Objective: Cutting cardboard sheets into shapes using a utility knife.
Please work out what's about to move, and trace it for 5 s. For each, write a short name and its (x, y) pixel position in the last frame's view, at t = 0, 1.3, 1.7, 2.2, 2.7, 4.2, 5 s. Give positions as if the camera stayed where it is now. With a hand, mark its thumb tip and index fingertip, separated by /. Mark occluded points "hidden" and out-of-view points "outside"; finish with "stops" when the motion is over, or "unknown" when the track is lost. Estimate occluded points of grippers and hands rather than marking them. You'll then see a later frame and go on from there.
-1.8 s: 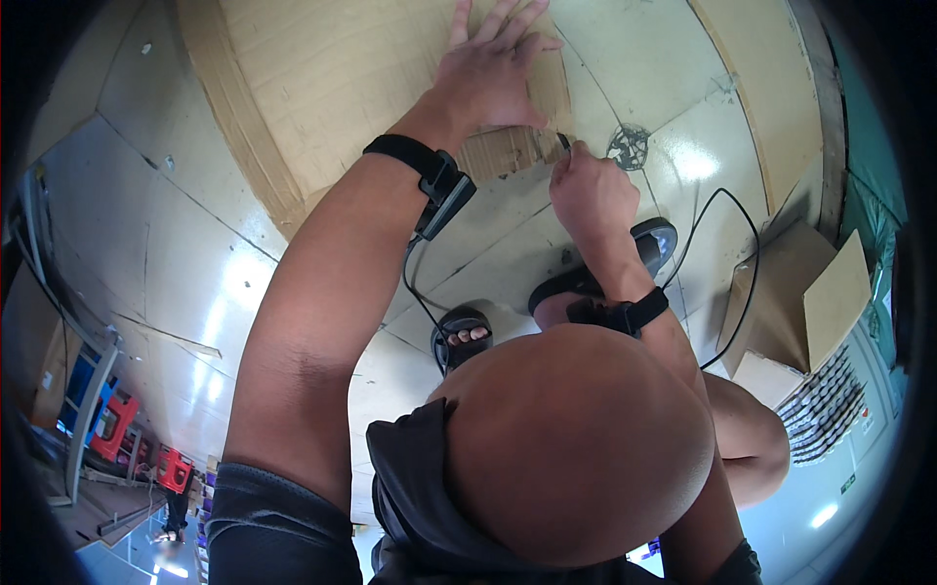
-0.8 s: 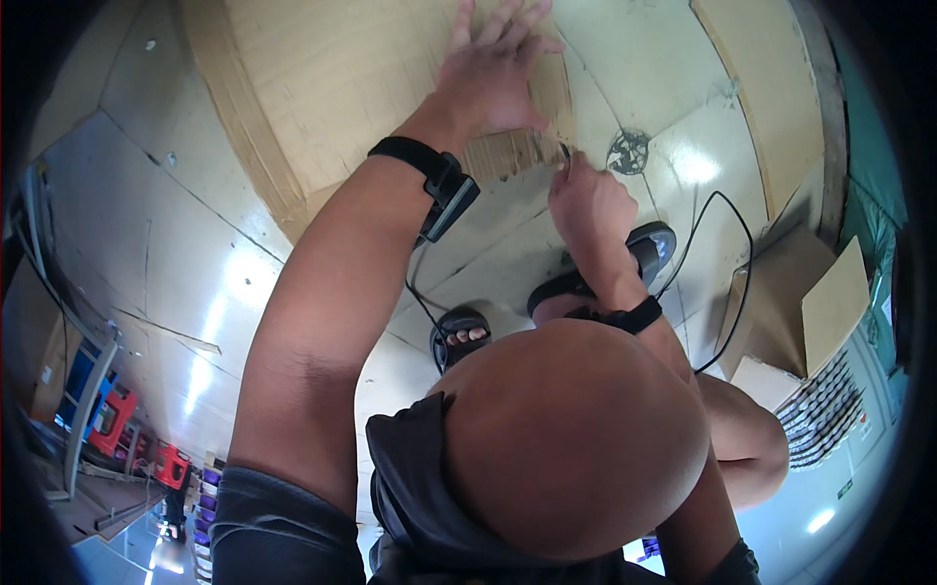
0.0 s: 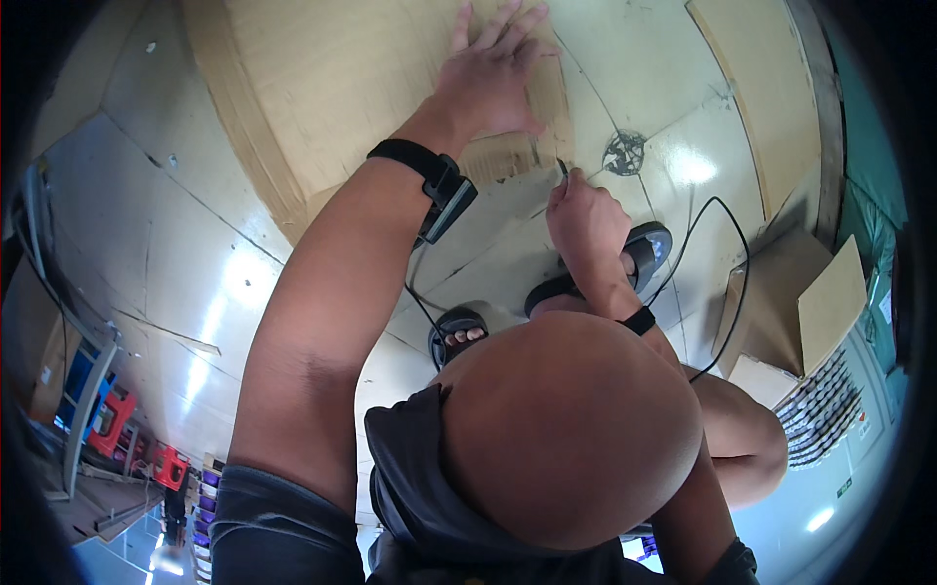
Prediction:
large cardboard sheet with creased edges: (376, 53) (376, 53) (369, 21) (484, 103) (518, 134) (518, 91) (518, 91)
yellow and black utility knife: (565, 173) (605, 184) (570, 162) (575, 167) (587, 150) (408, 121) (414, 127)
left hand: (540, 107)/(548, 34) (537, 119)/(550, 50) (360, 206)/(307, 215) (324, 163)/(298, 144) (337, 131)/(295, 105) (382, 114)/(342, 75) (383, 108)/(341, 71)
right hand: (564, 190)/(574, 191) (586, 149)/(605, 157) (541, 123)/(558, 142) (528, 168)/(561, 169) (572, 163)/(588, 140) (357, 72)/(380, 71) (357, 74)/(383, 70)

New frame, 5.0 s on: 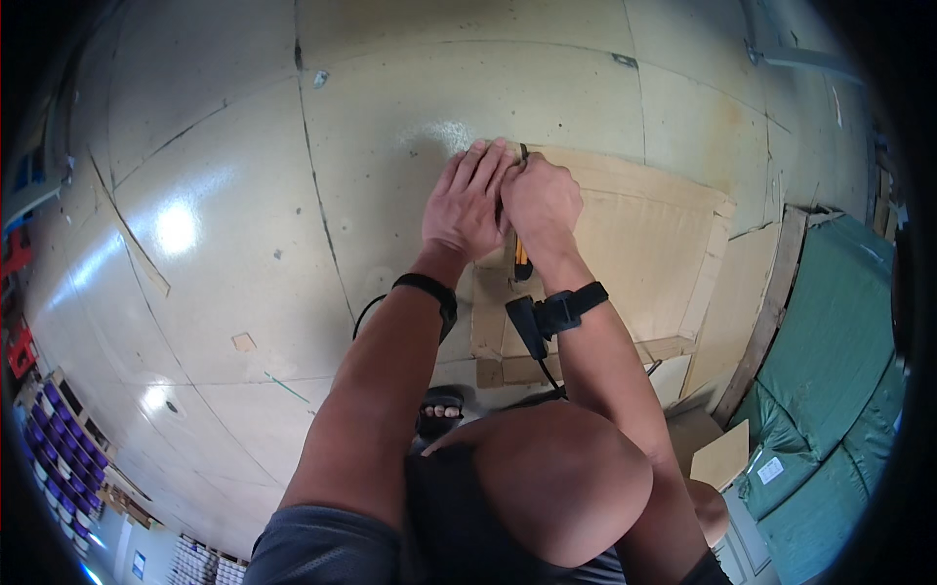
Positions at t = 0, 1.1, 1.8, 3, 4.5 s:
yellow and black utility knife: (523, 234) (524, 237) (522, 239) (521, 244) (518, 276)
right hand: (519, 167)/(528, 175) (518, 162)/(527, 173) (517, 164)/(525, 175) (519, 172)/(525, 182) (517, 208)/(524, 215)

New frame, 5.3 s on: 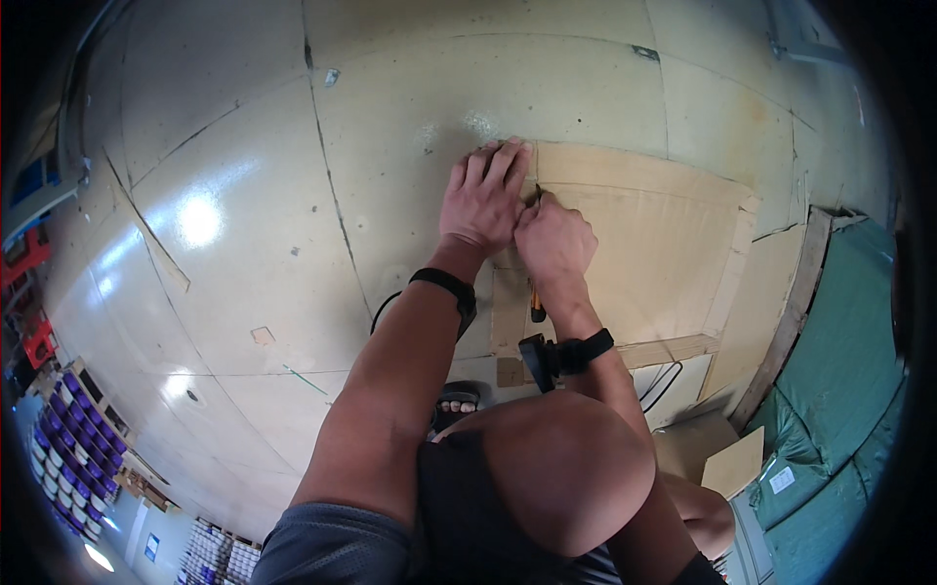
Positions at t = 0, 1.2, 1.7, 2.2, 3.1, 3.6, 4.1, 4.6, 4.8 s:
yellow and black utility knife: (537, 285) (528, 336) (523, 362) (524, 374) (542, 314) (526, 331) (531, 355) (521, 383) (519, 389)
left hand: (523, 200)/(522, 148) (513, 197)/(523, 148) (509, 197)/(520, 148) (514, 195)/(524, 146) (527, 215)/(547, 194) (535, 222)/(553, 195) stops
right hand: (531, 211)/(538, 215) (530, 254)/(537, 257) (526, 284)/(531, 290) (528, 301)/(533, 304) (549, 252)/(551, 262) (536, 263)/(537, 269) (531, 278)/(537, 282) (526, 312)/(533, 312) (524, 322)/(531, 324)

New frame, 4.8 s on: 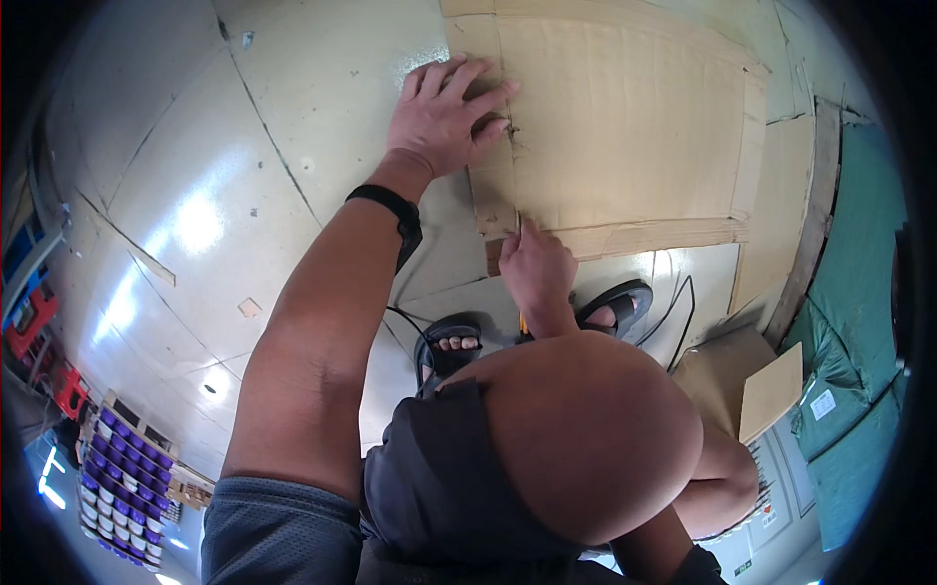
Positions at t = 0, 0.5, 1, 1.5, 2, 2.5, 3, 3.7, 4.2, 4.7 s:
large cardboard sheet with creased edges: (618, 120) (618, 120) (618, 120) (618, 120) (618, 120) (618, 120) (625, 130) (616, 83) stops
yellow and black utility knife: (523, 314) (522, 325) (516, 240) (516, 258) (521, 259) (522, 229) (536, 214) (547, 273) (535, 277) (533, 202)
left hand: (499, 120)/(513, 90) (501, 122)/(513, 90) (495, 119)/(513, 86) (495, 123)/(512, 89) (471, 152)/(489, 113) (490, 166)/(500, 113) (484, 209)/(485, 164) (515, 206)/(531, 157) (513, 206)/(534, 165) (512, 206)/(533, 167)
right hand: (515, 238)/(525, 239) (515, 249)/(523, 250) (511, 250)/(520, 251) (513, 269)/(522, 270) (520, 195)/(526, 200) (528, 168)/(530, 179) (535, 158)/(527, 175) (539, 213)/(546, 219) (532, 209)/(540, 216) (531, 220)/(536, 222)

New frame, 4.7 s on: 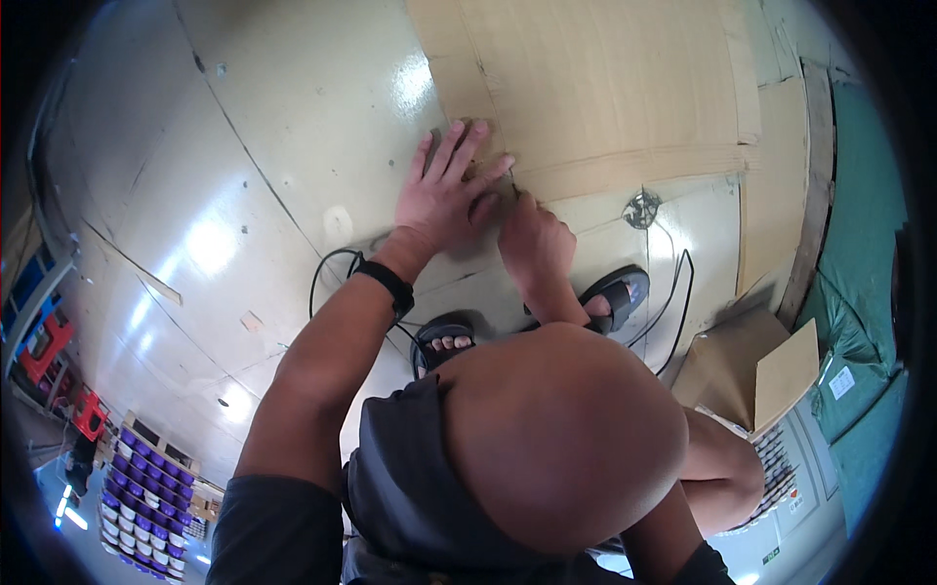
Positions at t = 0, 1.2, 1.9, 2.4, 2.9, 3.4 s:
yellow and black utility knife: (517, 195) (518, 211) (516, 211) (514, 217) (686, 248) (709, 231)
left hand: (494, 201)/(510, 159) (489, 203)/(495, 189) (490, 205)/(496, 189) (486, 203)/(496, 183) (469, 199)/(478, 174) (473, 168)/(482, 145)
right hand: (516, 213)/(522, 215) (512, 224)/(521, 228) (512, 224)/(521, 229) (513, 229)/(522, 233) (687, 198)/(682, 208) (700, 205)/(694, 202)

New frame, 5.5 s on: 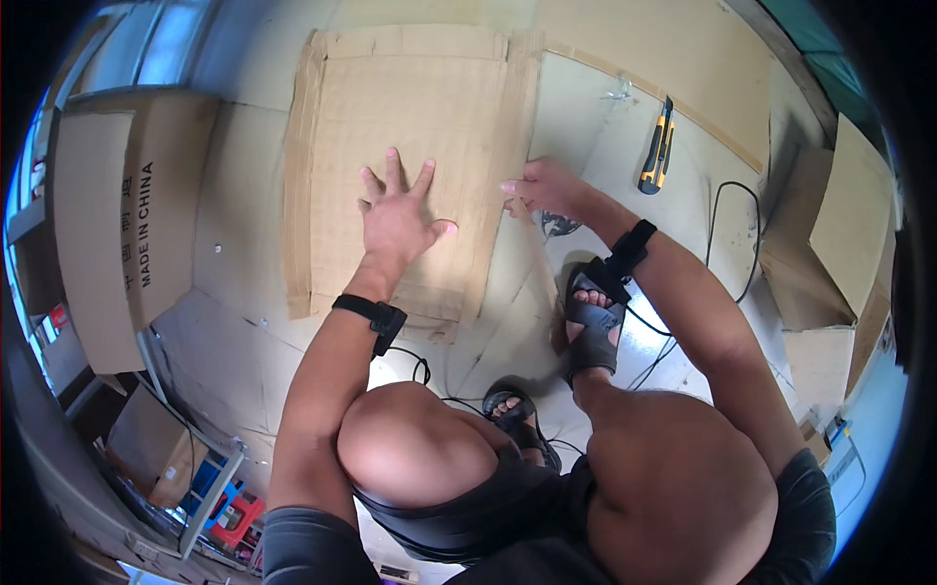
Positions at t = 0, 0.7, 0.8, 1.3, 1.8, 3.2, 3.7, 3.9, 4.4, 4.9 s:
right hand: (505, 186)/(508, 199) (500, 193)/(510, 203) (500, 194)/(510, 205) (496, 184)/(512, 205) (496, 180)/(517, 196) (506, 134)/(523, 151) (510, 112)/(524, 132) (511, 106)/(525, 124) (512, 97)/(528, 110) (513, 77)/(533, 93)

